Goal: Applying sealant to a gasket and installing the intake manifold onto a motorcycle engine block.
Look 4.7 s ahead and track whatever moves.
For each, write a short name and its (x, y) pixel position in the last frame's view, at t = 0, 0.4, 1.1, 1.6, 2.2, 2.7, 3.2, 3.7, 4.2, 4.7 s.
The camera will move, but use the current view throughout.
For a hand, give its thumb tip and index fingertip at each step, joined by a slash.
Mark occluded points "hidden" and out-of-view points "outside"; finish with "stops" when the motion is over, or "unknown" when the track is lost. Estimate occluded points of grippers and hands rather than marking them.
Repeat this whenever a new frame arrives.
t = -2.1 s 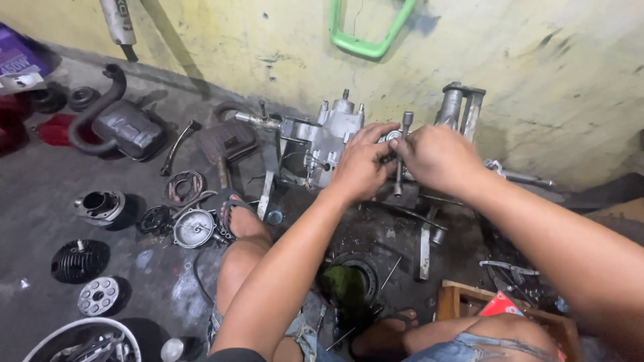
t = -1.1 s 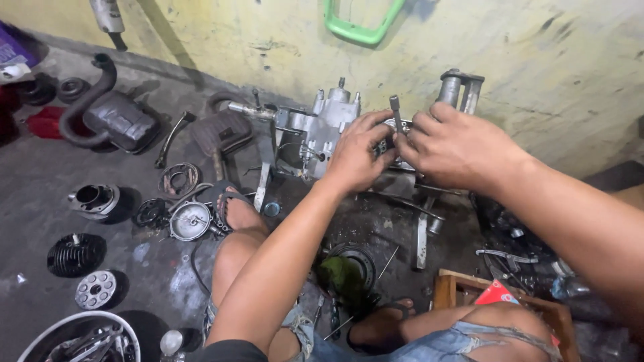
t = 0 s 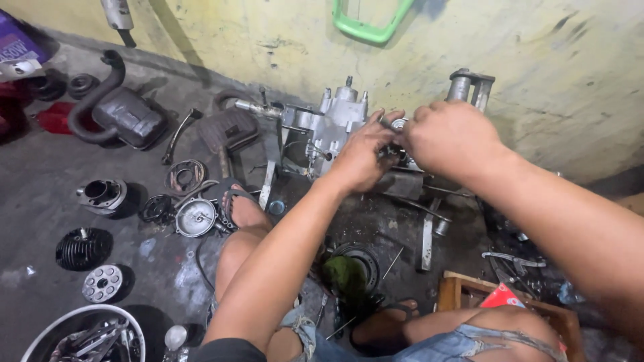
three-way metal socket wrench: (411, 137) (421, 150) (407, 139) (410, 145) (410, 144) (413, 142) (418, 144) (413, 147) (404, 146) (418, 137)
left hand: (394, 164)/(397, 147) (400, 153)/(406, 144) (393, 158)/(403, 125) (394, 161)/(404, 148) (399, 157)/(408, 142) (406, 152)/(408, 144) (408, 155)/(409, 142) (404, 157)/(406, 144) (398, 160)/(405, 143) (394, 158)/(408, 135)
right hand: (416, 135)/(423, 134) (424, 145)/(428, 142) (402, 126)/(416, 148) (419, 143)/(417, 142) (412, 149)/(418, 148) (451, 131)/(457, 144) (429, 183)/(429, 177) (420, 181)/(423, 179) (425, 157)/(435, 139) (415, 139)/(430, 152)

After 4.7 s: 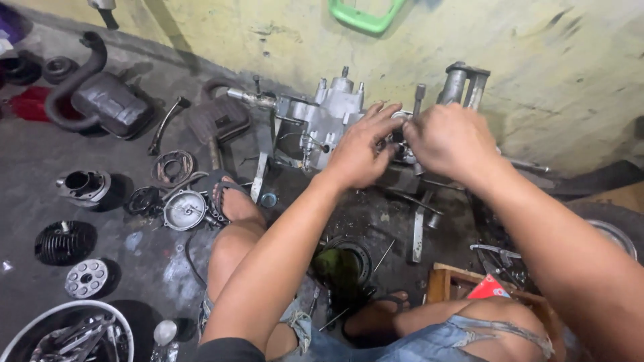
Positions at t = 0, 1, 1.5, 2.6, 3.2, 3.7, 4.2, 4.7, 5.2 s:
three-way metal socket wrench: (416, 129) (401, 132) (419, 123) (405, 136) (406, 133) (411, 136) (415, 135) (415, 136) (413, 143)
left hand: (391, 149)/(406, 126) (389, 148)/(401, 132) (386, 148)/(402, 114) (390, 143)/(398, 136) (391, 145)/(402, 134) (398, 142)/(401, 135) (394, 156)/(405, 113) (396, 153)/(399, 111) (369, 161)/(388, 119)
right hand: (413, 131)/(426, 144) (411, 139)/(410, 136) (411, 120)/(419, 132) (409, 132)/(413, 139) (418, 125)/(419, 125) (415, 130)/(420, 135) (423, 144)/(422, 142) (409, 148)/(426, 142) (409, 153)/(411, 151)

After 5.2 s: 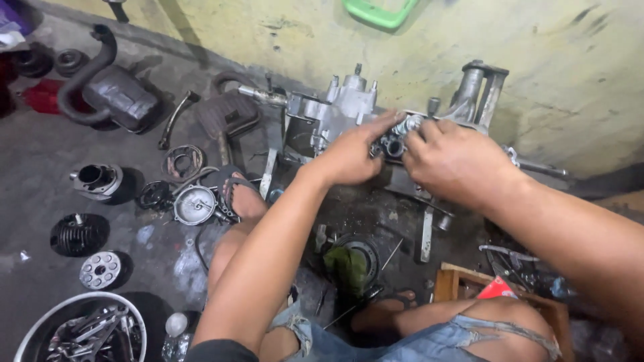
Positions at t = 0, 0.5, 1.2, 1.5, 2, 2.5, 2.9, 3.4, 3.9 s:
three-way metal socket wrench: (425, 144) (425, 141) (431, 147) (409, 158) (418, 143) (413, 154) (411, 142) (428, 151) (421, 152)
left hand: (379, 161)/(399, 118) (373, 169)/(395, 125) (406, 167)/(415, 122) (401, 168)/(408, 120) (407, 152)/(411, 138) (406, 157)/(407, 143) (410, 154)/(409, 148) (411, 152)/(418, 142) (410, 152)/(419, 140)
right hand: (421, 155)/(423, 153) (422, 146)/(434, 148) (435, 150)/(433, 148) (434, 158)/(431, 154) (412, 140)/(426, 154) (422, 154)/(425, 152) (427, 144)/(432, 144) (424, 142)/(440, 157) (433, 153)/(434, 146)

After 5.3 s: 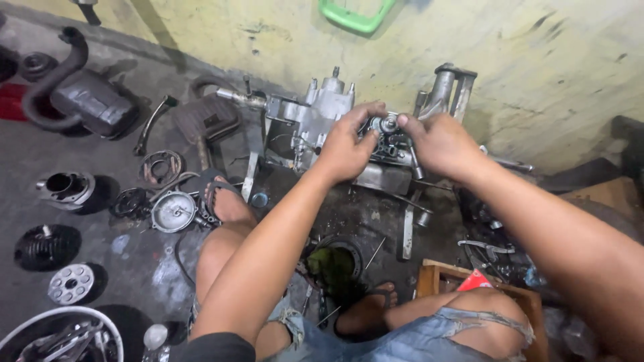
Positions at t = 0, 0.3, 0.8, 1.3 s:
three-way metal socket wrench: (413, 139) (419, 150) (408, 147) (404, 155)
left hand: (373, 133)/(386, 114) (375, 138)/(390, 122) (363, 134)/(383, 121) (356, 145)/(372, 126)
right hand: (404, 118)/(418, 146) (424, 143)/(422, 140) (400, 145)/(414, 143) (422, 154)/(411, 142)

